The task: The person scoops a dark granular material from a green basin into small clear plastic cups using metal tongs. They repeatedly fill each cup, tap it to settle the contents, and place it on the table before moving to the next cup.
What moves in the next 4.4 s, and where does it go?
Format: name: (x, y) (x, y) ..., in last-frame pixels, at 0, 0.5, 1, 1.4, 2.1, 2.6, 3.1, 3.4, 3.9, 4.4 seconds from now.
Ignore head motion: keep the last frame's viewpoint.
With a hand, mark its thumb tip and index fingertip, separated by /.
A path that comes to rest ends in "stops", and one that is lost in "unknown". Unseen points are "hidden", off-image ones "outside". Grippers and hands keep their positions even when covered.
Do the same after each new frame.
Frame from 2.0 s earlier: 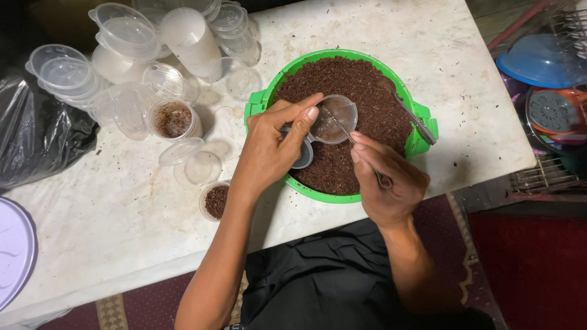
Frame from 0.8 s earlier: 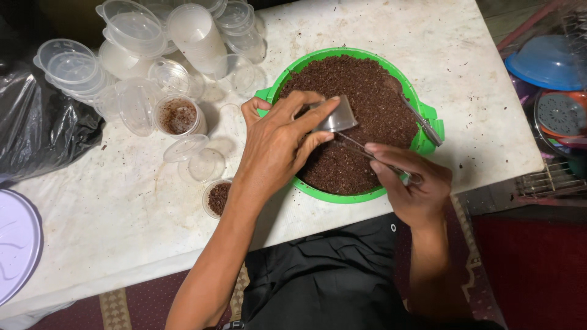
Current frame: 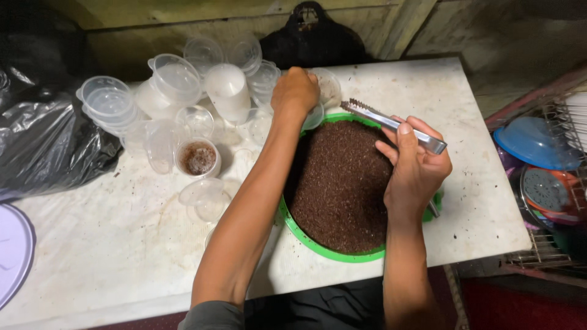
metal tongs: (394, 126) (397, 139) (315, 214) (282, 239) (276, 242) (348, 233) (384, 223) (379, 217) (360, 204) (409, 214)
clear lidded cup of dark granules: (224, 242) (224, 242) (224, 242) (222, 245) (227, 253) (255, 244) (322, 161) (316, 162) (302, 166) (310, 174)
left hand: (308, 76)/(310, 86) (296, 84)/(305, 81) (184, 220)/(191, 194) (247, 263)/(186, 227) (241, 270)/(204, 237) (265, 260)/(233, 224) (335, 187)/(308, 129) (323, 184)/(304, 131) (308, 188)/(288, 135) (315, 197)/(299, 140)
right hand: (406, 125)/(408, 119) (407, 140)/(409, 134) (327, 217)/(328, 202) (285, 239)/(289, 234) (289, 241)/(290, 233) (358, 233)/(364, 225) (384, 225)/(391, 219) (378, 220)/(386, 214) (358, 207)/(362, 200) (423, 218)/(422, 214)

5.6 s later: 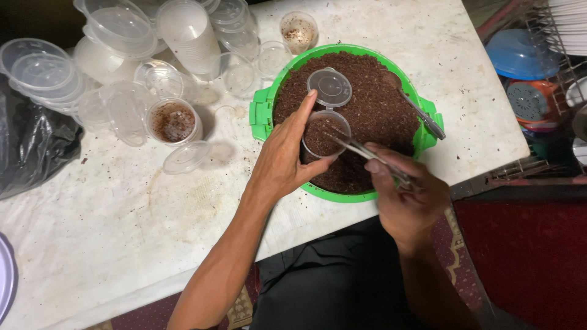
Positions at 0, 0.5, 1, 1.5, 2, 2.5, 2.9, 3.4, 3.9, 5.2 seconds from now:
metal tongs: (371, 157) (416, 177) (409, 174) (394, 163) (388, 166) (384, 167) (375, 156) (428, 158) (406, 160) (386, 158)
clear lidded cup of dark granules: (326, 135) (332, 137) (334, 138) (338, 141) (336, 140) (333, 138) (334, 138) (330, 134) (334, 136) (336, 136)
left hand: (334, 160)/(311, 93) (337, 162)/(321, 99) (337, 161)/(324, 100) (341, 165)/(326, 101) (340, 166)/(326, 101) (339, 160)/(322, 98) (337, 163)/(322, 99) (332, 161)/(316, 97) (336, 161)/(323, 100) (338, 160)/(323, 98)
right hand: (373, 162)/(380, 154) (417, 179)/(428, 171) (411, 170)/(417, 166) (396, 166)/(400, 157) (387, 167)/(391, 157) (388, 165)/(388, 160) (374, 153)/(376, 146) (431, 146)/(438, 148) (404, 157)/(411, 150) (391, 157)/(394, 150)

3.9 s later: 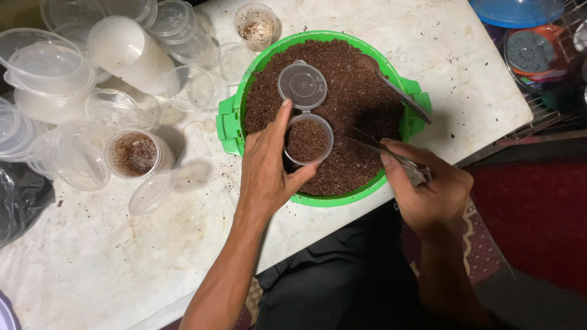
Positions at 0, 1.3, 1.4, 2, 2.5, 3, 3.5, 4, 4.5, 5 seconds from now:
metal tongs: (389, 154) (363, 160) (359, 157) (348, 151) (373, 160) (366, 170) (359, 186) stops
clear lidded cup of dark granules: (307, 139) (308, 141) (308, 141) (297, 136) (283, 131) (277, 176) (197, 274) (161, 276) stops
left hand: (316, 164)/(287, 104) (316, 165)/(285, 104) (316, 164)/(285, 104) (310, 160)/(269, 100) (300, 152)/(251, 98) (297, 191)/(233, 140) (223, 267)/(147, 269) (192, 282)/(112, 278) (163, 285)/(145, 265) (169, 286)/(143, 270)
right hand: (385, 153)/(391, 146) (364, 162)/(367, 155) (357, 160)/(360, 153) (354, 159)/(352, 146) (366, 165)/(374, 157) (388, 176)/(406, 163) (202, 305)/(183, 256) (171, 292)/(149, 247) stops

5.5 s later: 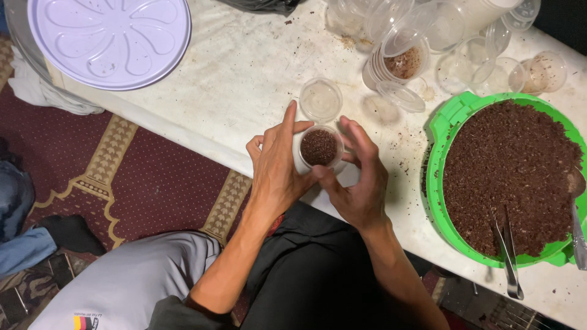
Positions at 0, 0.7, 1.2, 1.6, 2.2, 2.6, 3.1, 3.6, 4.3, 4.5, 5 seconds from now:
clear lidded cup of dark granules: (319, 148) (314, 137) (304, 127) (306, 131) (315, 138) (314, 139) (326, 153) (326, 154) (340, 154) (335, 151) (333, 149)
left hand: (319, 172)/(292, 103) (333, 158)/(297, 93) (331, 140)/(268, 93) (320, 152)/(285, 96) (329, 157)/(300, 104) (329, 163)/(293, 99) (323, 182)/(296, 116) (320, 180)/(301, 113) (304, 168)/(289, 112) (304, 157)/(284, 113) (296, 155)/(285, 116)
right hand: (316, 170)/(354, 122) (369, 159)/(387, 130) (371, 158)/(388, 131) (368, 157)/(384, 130) (370, 156)/(386, 130) (369, 157)/(381, 132) (341, 168)/(348, 138) (347, 164)/(365, 128) (318, 172)/(366, 130) (319, 164)/(352, 129) (315, 164)/(349, 126)

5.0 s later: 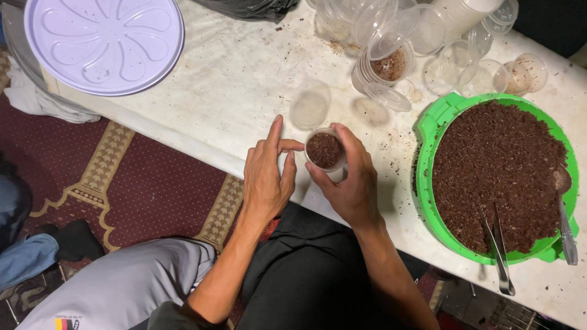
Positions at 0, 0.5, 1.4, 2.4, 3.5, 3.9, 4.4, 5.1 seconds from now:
metal tongs: (497, 248) (497, 248) (497, 248) (509, 245) (532, 235) (563, 285) (527, 282) (525, 253)
clear lidded cup of dark granules: (325, 149) (334, 155) (322, 161) (552, 182) (515, 152) (510, 179) (514, 182) (516, 167)
left hand: (289, 156)/(277, 117) (281, 154)/(274, 117) (324, 183)/(305, 126) (524, 207)/outside (502, 178)/(546, 106) (490, 202)/(545, 141) (494, 205)/(551, 144) (497, 192)/(552, 127)
right hand: (308, 164)/(340, 126) (308, 162)/(352, 122) (341, 177)/(369, 134) (523, 274)/(555, 267) (545, 243)/(558, 241) outside (550, 280)/(551, 279) (542, 254)/(553, 252)

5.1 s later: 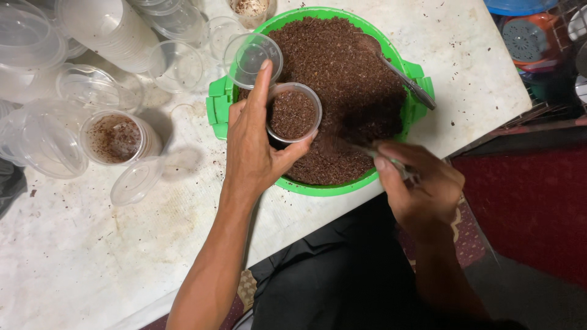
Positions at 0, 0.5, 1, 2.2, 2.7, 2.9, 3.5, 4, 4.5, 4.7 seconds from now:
metal tongs: (378, 158) (380, 158) (429, 158) (423, 155) (403, 162) (411, 163) (391, 151) (377, 157) (379, 158) (398, 158)
clear lidded cup of dark granules: (293, 113) (303, 119) (308, 123) (300, 117) (314, 126) (316, 127) (321, 132) (321, 132) (320, 132) (315, 126)
left hand: (312, 136)/(268, 66) (320, 141)/(280, 73) (322, 146)/(288, 79) (320, 140)/(274, 69) (327, 149)/(293, 80) (327, 151)/(295, 80) (338, 156)/(302, 82) (337, 158)/(301, 85) (337, 158)/(300, 85) (335, 151)/(290, 79)
right hand: (381, 155)/(383, 148) (389, 159)/(389, 153) (443, 152)/(443, 147) (437, 151)/(440, 150) (407, 161)/(404, 155) (418, 160)/(415, 158) (397, 155)/(402, 144) (392, 156)/(396, 148) (394, 159)/(397, 149) (416, 157)/(416, 156)

